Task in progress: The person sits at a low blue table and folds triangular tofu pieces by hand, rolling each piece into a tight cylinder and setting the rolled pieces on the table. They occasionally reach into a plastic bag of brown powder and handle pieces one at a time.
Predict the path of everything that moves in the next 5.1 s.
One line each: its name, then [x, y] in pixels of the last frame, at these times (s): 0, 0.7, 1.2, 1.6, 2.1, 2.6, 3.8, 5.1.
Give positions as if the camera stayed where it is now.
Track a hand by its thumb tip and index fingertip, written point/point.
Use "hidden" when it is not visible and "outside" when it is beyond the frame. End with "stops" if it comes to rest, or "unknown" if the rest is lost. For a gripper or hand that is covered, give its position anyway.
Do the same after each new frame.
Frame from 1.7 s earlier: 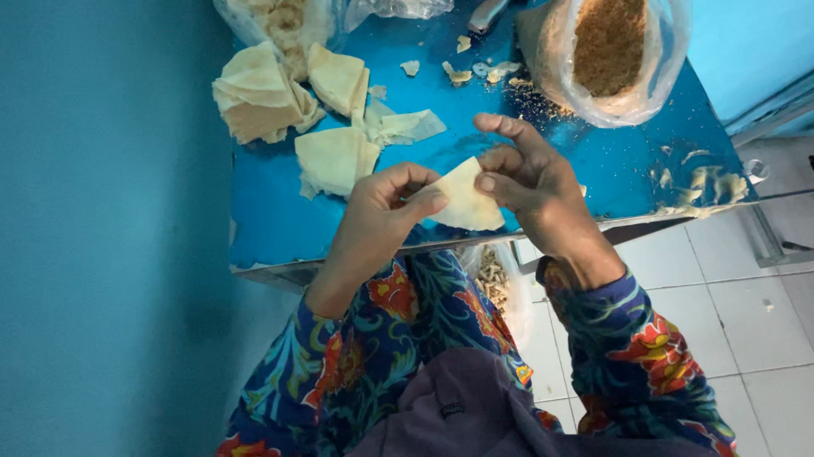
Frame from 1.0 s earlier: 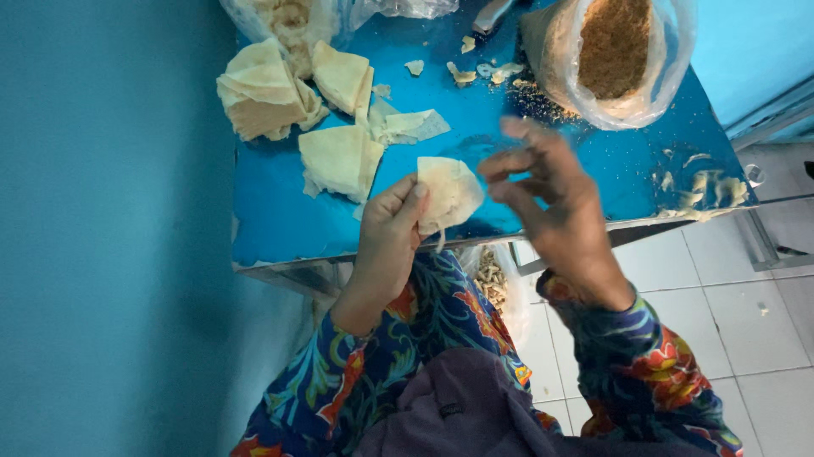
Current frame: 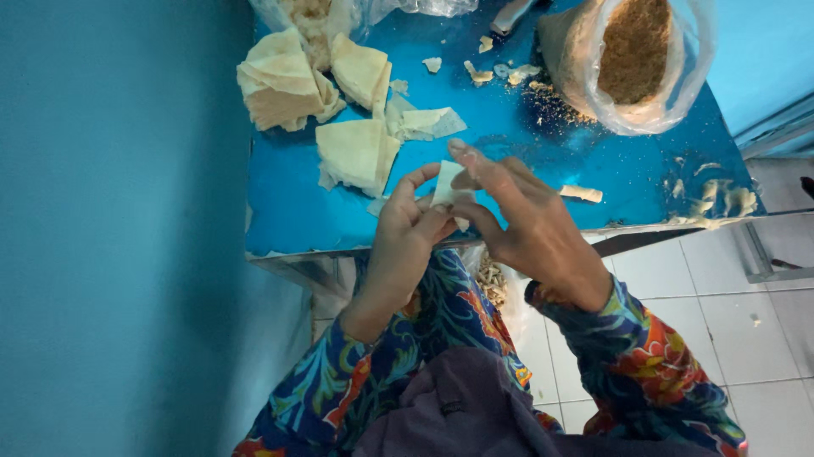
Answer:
triangular tofu sheet: [449, 185] [439, 196] [412, 189] [405, 196] [421, 193] [455, 198] [469, 196] [472, 204]
left hand: [446, 202]/[441, 168] [445, 204]/[430, 169] [400, 193]/[412, 175] [385, 187]/[399, 169] [404, 175]/[426, 179] [429, 180]/[441, 185] [450, 182]/[450, 178] [458, 248]/[459, 225]
right hand: [463, 210]/[459, 145] [467, 192]/[471, 122] [493, 43]/[503, 25] unknown

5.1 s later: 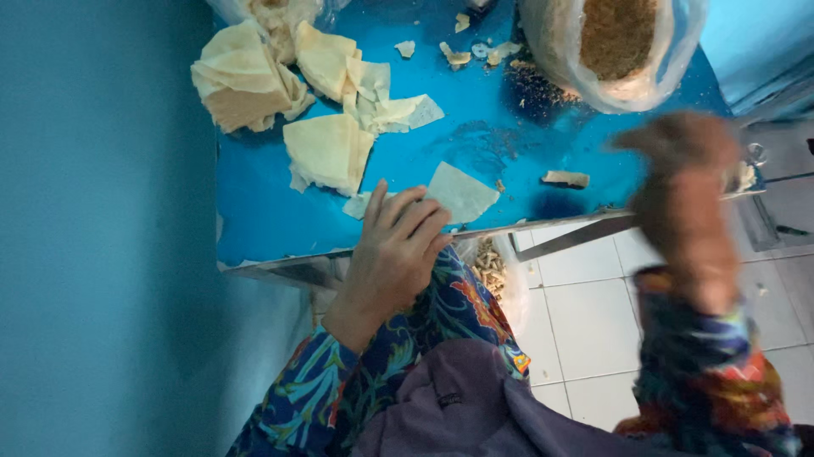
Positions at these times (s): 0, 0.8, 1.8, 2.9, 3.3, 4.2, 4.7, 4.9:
triangular tofu sheet: [459, 194] [463, 200] [459, 194] [462, 194] [458, 190] [458, 179] stops
left hand: [448, 240]/[447, 217] [446, 242]/[450, 218] [429, 212]/[418, 209] [437, 208]/[431, 205] [438, 223]/[454, 204] [445, 197]/[448, 195] [434, 200]/[442, 186] [434, 195]/[437, 190]
right hand: [651, 183]/[618, 161] [486, 182]/[438, 168] [574, 51]/[579, 11] [503, 192]/[499, 146] [497, 197]/[482, 140] [473, 201]/[460, 138] [480, 190]/[457, 130] [473, 190]/[460, 126]

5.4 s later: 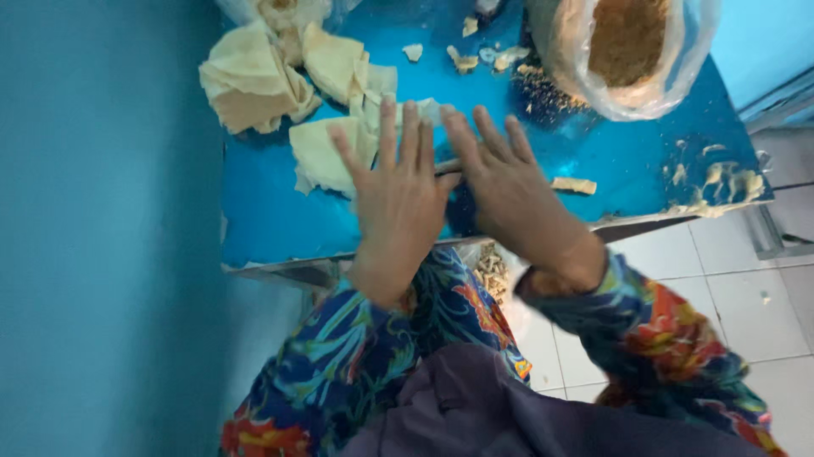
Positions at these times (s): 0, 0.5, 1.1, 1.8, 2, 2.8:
triangular tofu sheet: [448, 166] [555, 194] hidden hidden hidden hidden
triangular tofu sheet: hidden hidden [334, 150] [361, 133] [478, 73] [475, 193]
left hand: [452, 175]/[424, 121] [326, 158]/[320, 131] [311, 151]/[295, 121] [320, 143]/[312, 119] [323, 141]/[318, 121] [444, 185]/[445, 175]
right hand: [468, 188]/[450, 118] [567, 207]/[583, 153] [507, 278]/[512, 245] [393, 118]/[396, 75] [500, 77]/[505, 33] [499, 177]/[495, 113]

